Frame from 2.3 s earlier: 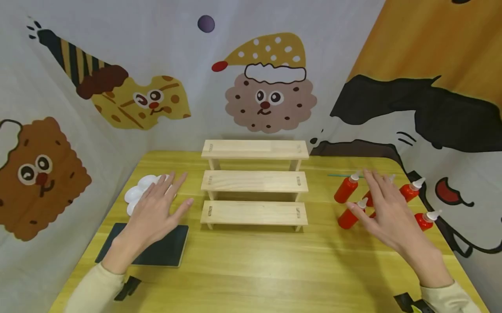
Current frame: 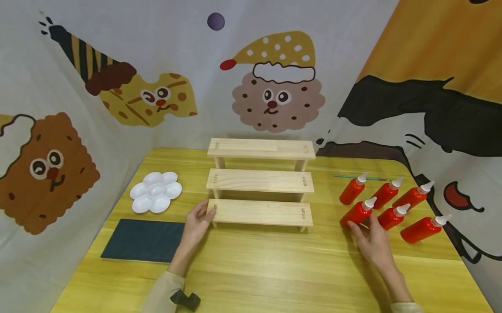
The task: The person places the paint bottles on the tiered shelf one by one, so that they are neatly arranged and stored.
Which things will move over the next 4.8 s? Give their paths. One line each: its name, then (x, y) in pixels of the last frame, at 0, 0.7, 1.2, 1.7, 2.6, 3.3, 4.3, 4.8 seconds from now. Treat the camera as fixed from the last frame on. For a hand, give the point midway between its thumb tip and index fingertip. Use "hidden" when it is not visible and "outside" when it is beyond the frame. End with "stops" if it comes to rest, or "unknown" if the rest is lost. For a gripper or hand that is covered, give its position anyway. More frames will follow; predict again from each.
red paint bottle: (357, 214) (354, 193) (336, 171) (309, 151) (244, 130) (226, 129) stops
right hand: (356, 219) (351, 199) (332, 178) (305, 157) (243, 137) (228, 136) (284, 128) (330, 135)

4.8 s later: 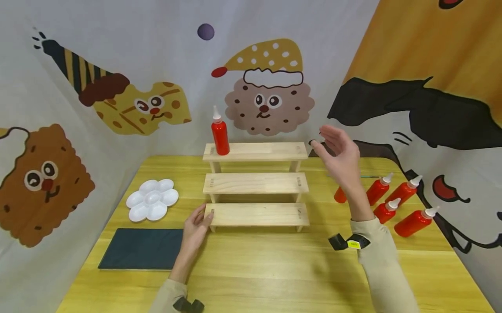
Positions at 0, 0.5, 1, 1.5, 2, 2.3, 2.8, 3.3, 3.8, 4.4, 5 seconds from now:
red paint bottle: (384, 212) (384, 212) (384, 212) (384, 212) (384, 212) (381, 214) (380, 209) (371, 195) (355, 178) (327, 155) (287, 136)
right hand: (320, 135) (386, 152) (404, 185) (392, 207) (382, 217) (380, 221) (378, 215) (368, 201) (352, 182) (322, 160) (284, 142)

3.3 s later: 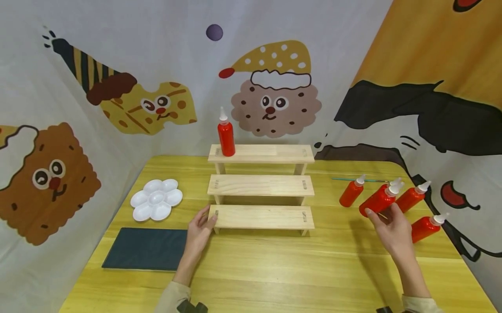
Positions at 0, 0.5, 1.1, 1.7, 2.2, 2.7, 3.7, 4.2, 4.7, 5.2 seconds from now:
red paint bottle: (380, 200) (364, 183) (335, 159) (293, 138) (269, 135) (264, 136) stops
right hand: (375, 206) (359, 186) (329, 164) (291, 144) (268, 141) (263, 142) (307, 133) (359, 130) (414, 147) (444, 178)

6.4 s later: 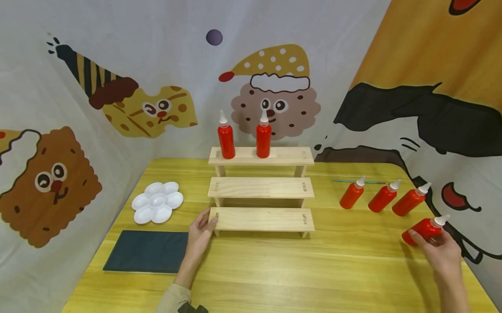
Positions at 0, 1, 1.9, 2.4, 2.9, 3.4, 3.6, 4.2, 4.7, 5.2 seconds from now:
red paint bottle: (423, 230) (435, 224) (430, 197) (398, 180) (362, 156) (324, 140) (314, 139) (301, 139) stops
right hand: (424, 229) (431, 226) (417, 200) (391, 181) (355, 160) (318, 145) (309, 143) (299, 146) (324, 143) (352, 150)

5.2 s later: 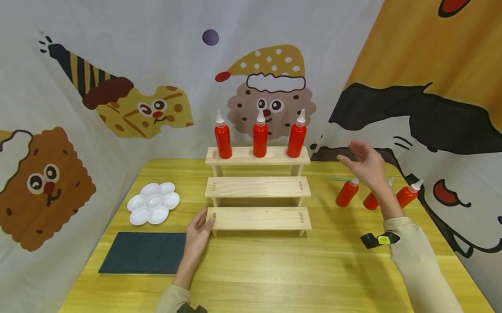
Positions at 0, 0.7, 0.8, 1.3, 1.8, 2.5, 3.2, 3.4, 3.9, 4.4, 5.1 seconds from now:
orange-red paint bottle: (347, 193) (347, 193) (347, 193) (348, 192) (347, 190) (343, 177) (318, 172) (308, 169) (275, 169) (243, 169) (221, 172)
right hand: (347, 149) (354, 180) (354, 184) (347, 198) (346, 195) (338, 184) (313, 180) (302, 178) (271, 177) (240, 178) (221, 179)

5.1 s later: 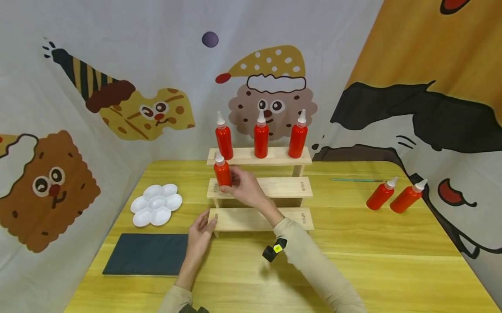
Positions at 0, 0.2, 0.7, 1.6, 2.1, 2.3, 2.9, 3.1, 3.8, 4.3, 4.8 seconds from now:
red paint bottle: (381, 196) (381, 196) (381, 196) (381, 196) (381, 196) (381, 196) (381, 196) (382, 194) (383, 194) (387, 181) (379, 172)
right hand: (222, 180) (223, 181) (244, 180) (312, 175) (377, 170) (393, 174) (389, 191) (385, 196) (382, 199) (385, 185) (374, 176)

